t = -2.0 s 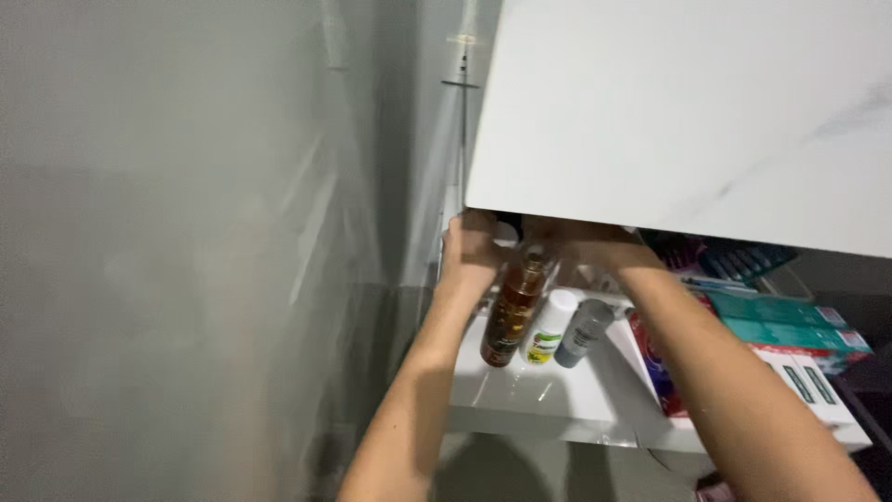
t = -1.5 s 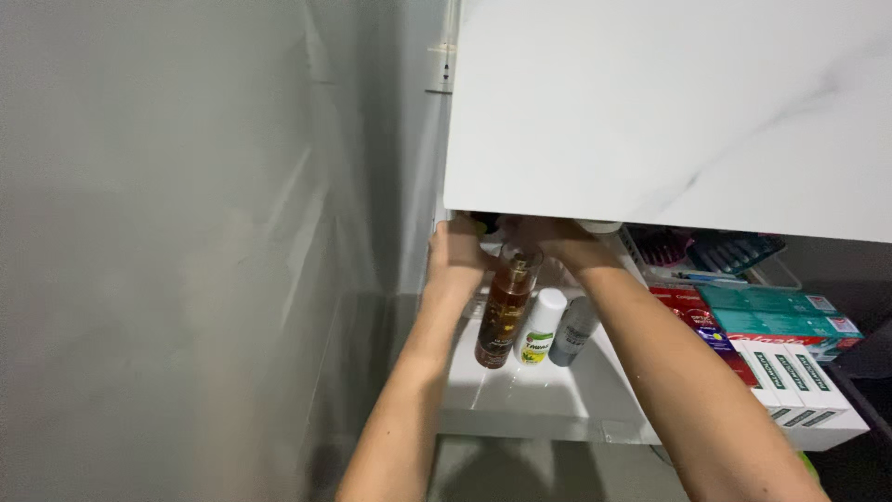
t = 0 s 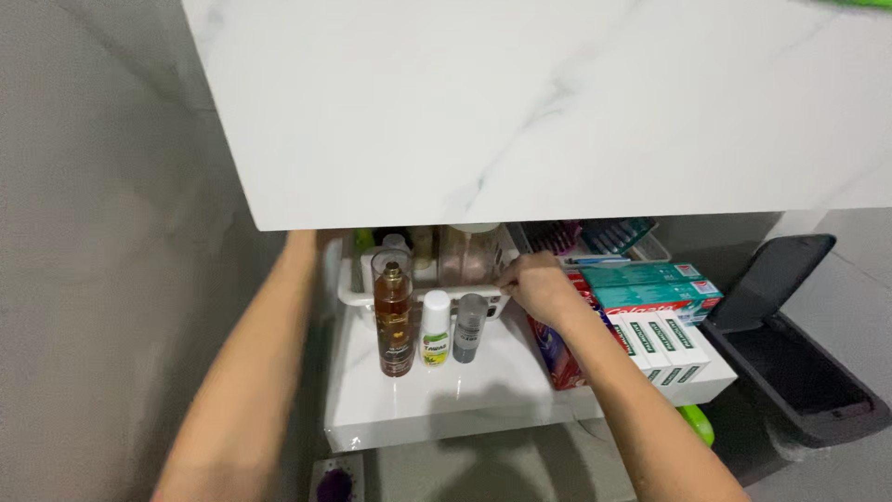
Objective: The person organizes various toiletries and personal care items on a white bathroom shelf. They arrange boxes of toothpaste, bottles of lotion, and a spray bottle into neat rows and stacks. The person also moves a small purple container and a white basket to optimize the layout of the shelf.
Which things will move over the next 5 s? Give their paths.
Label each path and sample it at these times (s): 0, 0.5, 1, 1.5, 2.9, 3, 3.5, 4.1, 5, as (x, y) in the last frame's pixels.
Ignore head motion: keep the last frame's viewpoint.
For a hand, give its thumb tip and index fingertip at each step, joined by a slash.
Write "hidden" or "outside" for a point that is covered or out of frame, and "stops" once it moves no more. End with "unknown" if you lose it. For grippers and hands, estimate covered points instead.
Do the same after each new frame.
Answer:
small lime green bottle: (365, 240) (427, 246) (417, 268) (411, 264) stops
left hand: (354, 174)/(341, 154) (399, 197)/(392, 174) (410, 218)/(408, 200) (398, 203)/(394, 186) (342, 143)/(334, 133) (343, 145)/(336, 136) (352, 154)/(346, 146) (353, 162)/(349, 155) (347, 188)/(344, 182)
right hand: (506, 287)/(501, 282) (505, 288)/(500, 282) (506, 286)/(501, 280) (510, 283)/(505, 278) (514, 283)/(507, 279) (513, 286)/(506, 280) (509, 258)/(509, 248) (482, 207)/(494, 197) (548, 226)/(519, 224)

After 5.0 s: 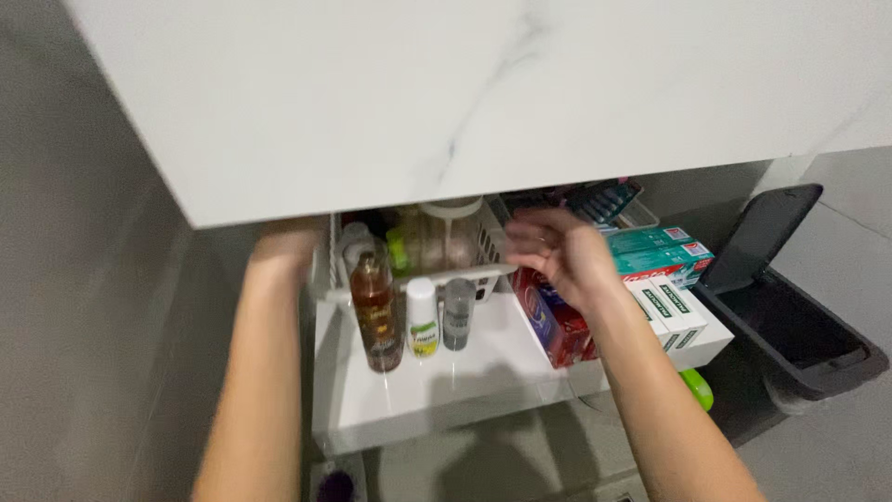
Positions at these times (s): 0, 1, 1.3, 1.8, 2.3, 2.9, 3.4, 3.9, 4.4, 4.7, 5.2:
pack of white and green Palmolive soap boxes: (665, 311) (665, 311) (665, 311) (665, 311) (665, 311) (665, 311) (665, 311) (651, 329) (644, 318) (644, 337) (644, 337)
white perforated box with purple container: (336, 485) (336, 485) (336, 485) (336, 485) (336, 485) (336, 485) (336, 485) (336, 485) (336, 485) (336, 485) outside
left hand: (326, 181)/(322, 176) (336, 343)/(339, 317) (290, 303)/(289, 280) (296, 301)/(299, 281) (293, 303)/(294, 281) (467, 285)/(520, 246) (621, 442)/(627, 401) (614, 366)/(563, 294) (597, 384)/(580, 331) outside/(552, 501) outside
right hand: (545, 206)/(514, 207) (483, 235)/(488, 237) (434, 236)/(433, 220) (384, 258)/(391, 265) (419, 263)/(410, 243) (754, 282)/(664, 240) (706, 349)/(699, 330) (654, 377)/(684, 301) (659, 367)/(696, 289) (656, 411)/(679, 388) outside

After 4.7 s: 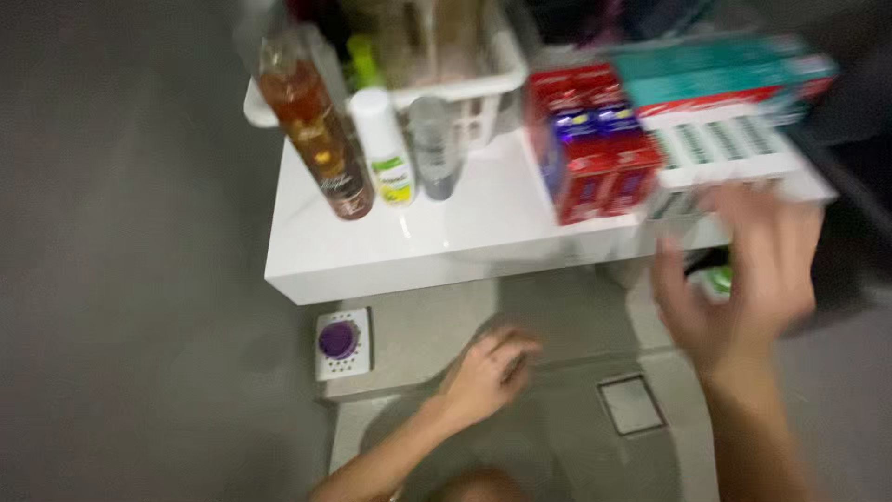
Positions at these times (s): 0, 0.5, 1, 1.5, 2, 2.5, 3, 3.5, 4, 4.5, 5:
white perforated box with purple container: (341, 342) (342, 353) (345, 354) (486, 330) (575, 305) (585, 310) (571, 304) (525, 318) (597, 321) (624, 322) (633, 323)
left hand: (523, 371)/(534, 348) (389, 373)/(346, 346) (379, 380)/(312, 361) (495, 374)/(465, 307) (566, 344)/(570, 280) (589, 330)/(578, 282) (561, 337)/(539, 276) (515, 352)/(497, 293) (588, 351)/(569, 291) (614, 352)/(596, 294) (610, 354)/(602, 305)
right hand: (666, 240)/(703, 207) (471, 417)/(476, 412) (496, 454)/(498, 445) (561, 412)/(560, 400) (626, 412)/(624, 406) (621, 430)/(618, 421) (622, 436)/(619, 426) (601, 435)/(602, 424) (623, 459)/(621, 447) (704, 372)/(726, 368) (696, 305)/(742, 298)

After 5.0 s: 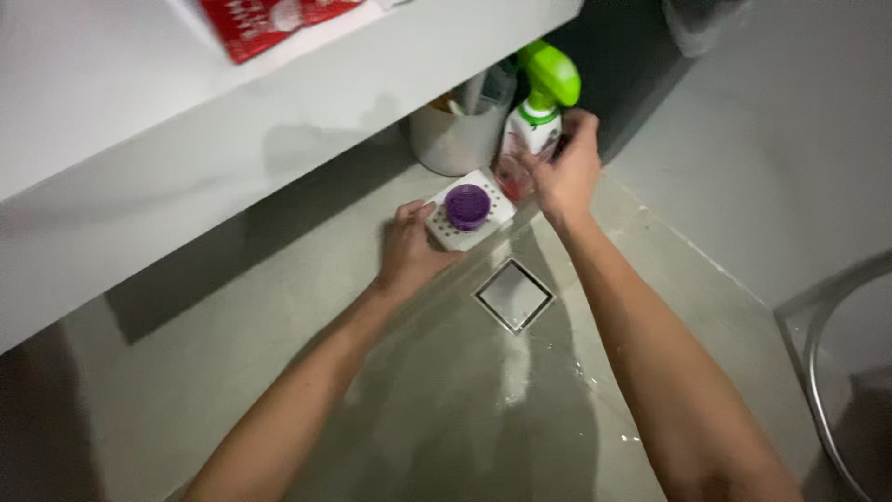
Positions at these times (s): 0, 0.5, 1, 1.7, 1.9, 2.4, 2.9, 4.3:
white perforated box with purple container: (468, 209) (490, 194) (493, 175) (496, 174) (504, 169) stops
pink and white spray bottle with green trigger: (531, 135) (655, 159) (708, 235) (736, 243) (745, 242) (755, 241) (728, 240) hidden
translucent white tub holding brushes: (459, 128) (459, 128) (459, 128) (459, 128) (459, 128) (458, 118) (458, 118) (449, 238)
left hand: (460, 257)/(429, 204) (491, 235)/(453, 189) (493, 219)/(460, 174) (497, 220)/(455, 162) (446, 175)/(412, 154) (424, 96)/(409, 103) (434, 129)/(398, 117) outside/(691, 449)
right hand: (520, 150)/(563, 119) (638, 181)/(697, 140) (698, 262)/(744, 227) (718, 271)/(764, 237) (725, 274)/(767, 239) (735, 273)/(776, 236) (709, 273)/(751, 229) (783, 483)/(688, 376)

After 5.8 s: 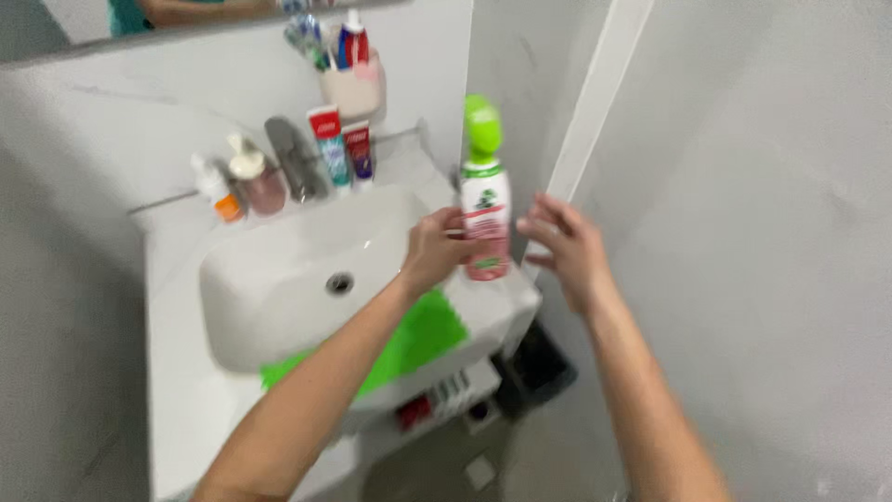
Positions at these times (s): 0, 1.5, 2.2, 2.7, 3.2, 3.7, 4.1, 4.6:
pink and white spray bottle with green trigger: (485, 202) (401, 71) (282, 178) stops
left hand: (484, 247)/(472, 219) (408, 176)/(385, 161) (344, 224)/(411, 193) (210, 343)/(399, 262) unknown
right hand: (530, 226)/(539, 198) (481, 217)/(469, 222) (737, 269)/(629, 226) outside/(824, 350) unknown

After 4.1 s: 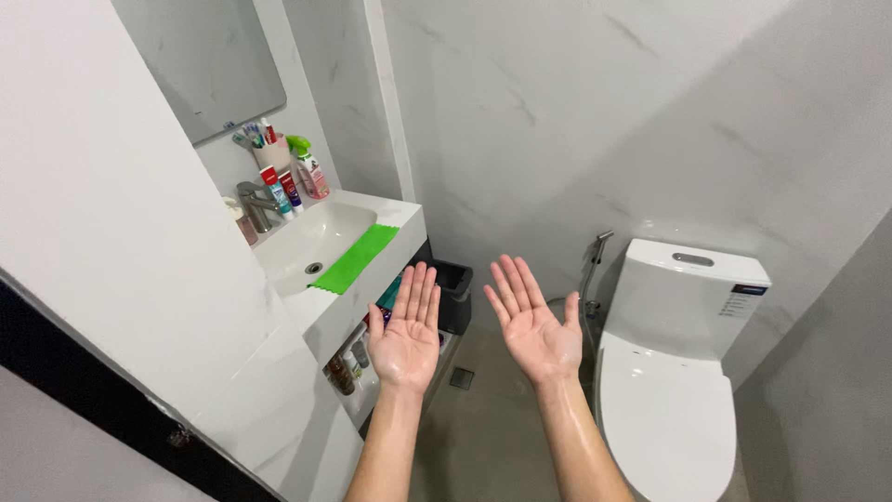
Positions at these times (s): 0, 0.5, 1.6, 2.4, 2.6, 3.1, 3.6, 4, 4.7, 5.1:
pack of white and green Palmolive soap boxes: (413, 298) (413, 298) (413, 298) (413, 298) (413, 298) (413, 298) (413, 298) (426, 316) (430, 321) (433, 327)
left hand: (366, 299)/(412, 265) (370, 316)/(420, 289) (399, 339)/(454, 311) (422, 342)/(446, 328) (414, 364)/(423, 358) (400, 379)/(405, 375) (426, 360)/(409, 357) (433, 335)/(419, 319) (433, 338)/(426, 334) (440, 344)/(434, 331)
right hand: (578, 289)/(516, 255) (599, 322)/(538, 281) (647, 362)/(581, 315) (612, 334)/(559, 310) (574, 312)/(535, 299) (518, 285)/(495, 288) (460, 329)/(453, 322) (444, 323)/(437, 304) (440, 329)/(434, 310) (450, 309)/(449, 296)

